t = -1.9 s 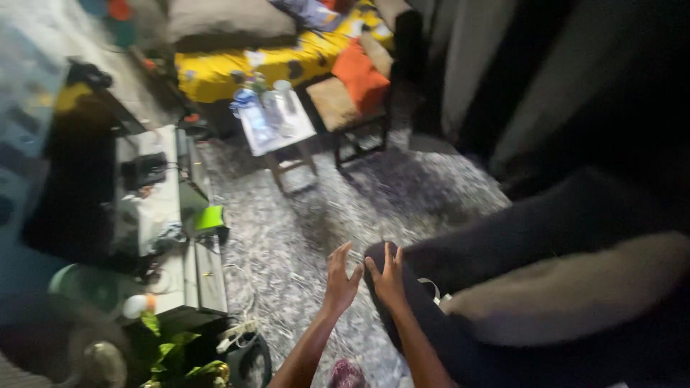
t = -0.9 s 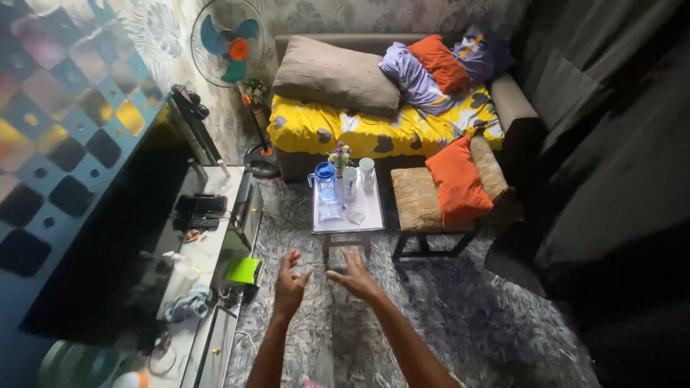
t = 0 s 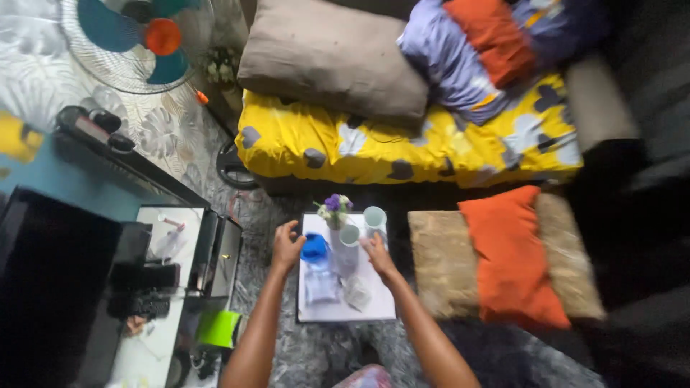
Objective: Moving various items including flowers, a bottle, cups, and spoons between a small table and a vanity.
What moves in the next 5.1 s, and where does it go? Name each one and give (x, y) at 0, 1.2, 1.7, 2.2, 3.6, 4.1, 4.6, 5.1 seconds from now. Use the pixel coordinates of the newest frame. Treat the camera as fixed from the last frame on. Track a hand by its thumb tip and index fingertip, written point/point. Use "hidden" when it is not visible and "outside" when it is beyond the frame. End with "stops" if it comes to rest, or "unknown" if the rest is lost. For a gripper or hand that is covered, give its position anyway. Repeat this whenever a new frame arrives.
small vase of purple and white flowers: (335, 211) (330, 191) (391, 247) outside hidden hidden outside outside
left hand: (303, 237)/(294, 222) (319, 207)/(318, 190) (372, 262)/(379, 225) outside unknown
right hand: (362, 241)/(376, 233) (356, 165)/(338, 178) (449, 262)/(411, 244) outside unknown

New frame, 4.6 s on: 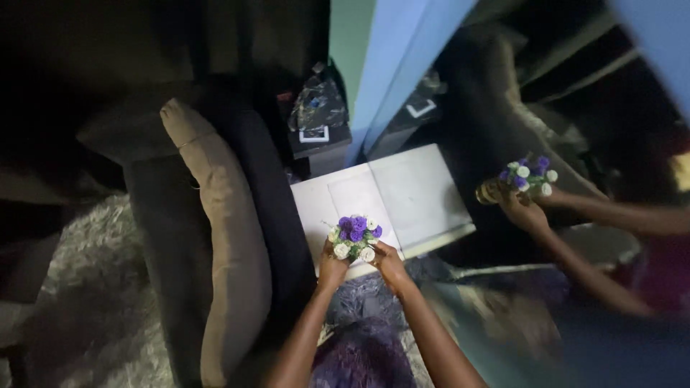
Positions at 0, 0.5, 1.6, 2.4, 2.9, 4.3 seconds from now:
small vase of purple and white flowers: (354, 238) (319, 188) (310, 179) (316, 185) (316, 185) hidden
left hand: (355, 257)/(343, 238) (325, 202)/(313, 194) (316, 196)/(307, 191) (350, 241)/(326, 221) (350, 277)/(326, 251) outside
right hand: (367, 255)/(363, 244) (333, 192)/(327, 189) (329, 173)/(317, 180) (349, 241)/(350, 217) (357, 268)/(357, 231) outside

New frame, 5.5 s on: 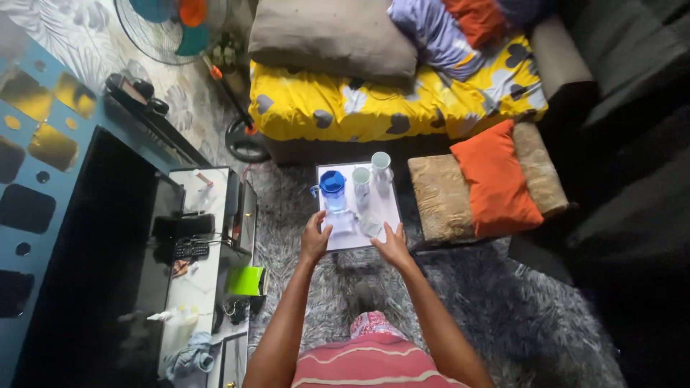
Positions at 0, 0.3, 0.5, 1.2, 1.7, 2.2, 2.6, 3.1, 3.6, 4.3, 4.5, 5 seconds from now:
clear pitcher with blue lid: (333, 190) (333, 190) (333, 190) (338, 189) (338, 190) (337, 185) (353, 185) (434, 256) outside outside outside outside
left hand: (331, 227)/(323, 214) (323, 202)/(317, 193) (320, 188)/(319, 183) (319, 170)/(320, 176) (324, 170)/(325, 177) (326, 158)/(328, 164) (353, 152)/(349, 161) (455, 232)/(433, 238) outside outside outside outside
right hand: (370, 242)/(385, 224) (358, 218)/(370, 201) (359, 204)/(366, 194) (350, 174)/(356, 175) (348, 174)/(348, 174) (351, 162)/(347, 173) (375, 164)/(369, 187) (481, 260)/(460, 268) outside outside outside outside

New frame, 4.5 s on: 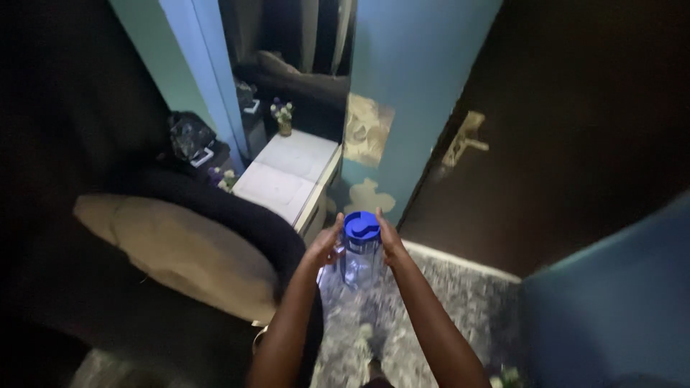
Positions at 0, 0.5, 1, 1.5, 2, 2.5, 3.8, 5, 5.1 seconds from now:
clear pitcher with blue lid: (361, 244) (354, 179) (308, 135) (268, 133) (260, 149) (241, 167) (242, 187) stops
left hand: (339, 211)/(346, 232) (336, 164)/(344, 179) (293, 126)/(301, 140) (262, 129)/(260, 141) (261, 153)/(255, 163) (253, 169)/(246, 178) (253, 201)/(246, 208) (255, 195)/(233, 194) (257, 195)/(234, 195)
right hand: (379, 208)/(368, 210) (361, 153)/(358, 158) (315, 114)/(308, 128) (274, 114)/(277, 131) (260, 135)/(261, 146) (233, 155)/(234, 165) (246, 177)/(242, 176) (254, 181)/(244, 177) (253, 180)/(243, 176)

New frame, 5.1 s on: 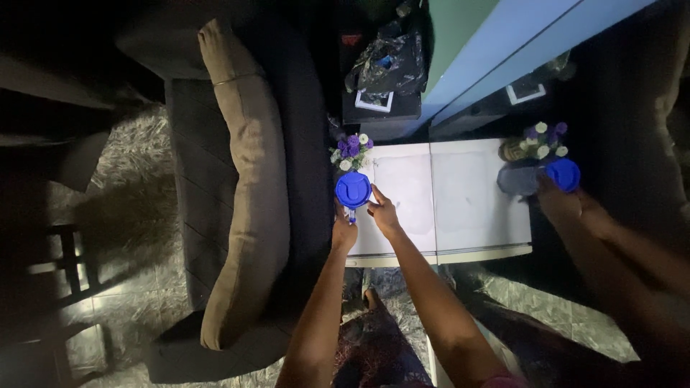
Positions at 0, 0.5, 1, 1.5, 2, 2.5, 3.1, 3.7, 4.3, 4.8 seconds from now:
left hand: (350, 221)/(333, 195) (351, 224)/(331, 199) (358, 241)/(337, 215) (352, 275)/(330, 248) (242, 365)/(212, 339) outside outside outside outside outside
right hand: (368, 205)/(371, 183) (364, 207)/(377, 182) (360, 230)/(367, 204) (345, 265)/(358, 236) (230, 347)/(244, 303) outside outside outside outside outside

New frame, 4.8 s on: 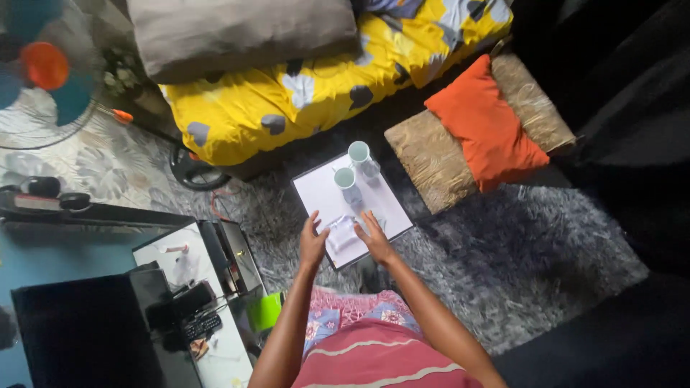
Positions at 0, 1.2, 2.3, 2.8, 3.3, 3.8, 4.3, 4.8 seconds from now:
metal spoon with dark handle: hidden (353, 188) (344, 203) (347, 198) (385, 254) outside outside outside
left hand: (329, 232)/(318, 213) (332, 175)/(333, 165) (345, 208)/(346, 213) (337, 206)/(333, 210) (379, 254)/(380, 256) outside outside outside
right hand: (356, 226)/(363, 213) (350, 191)/(362, 183) (342, 221)/(344, 220) (345, 210)/(346, 208) (385, 253)/(384, 252) outside outside outside

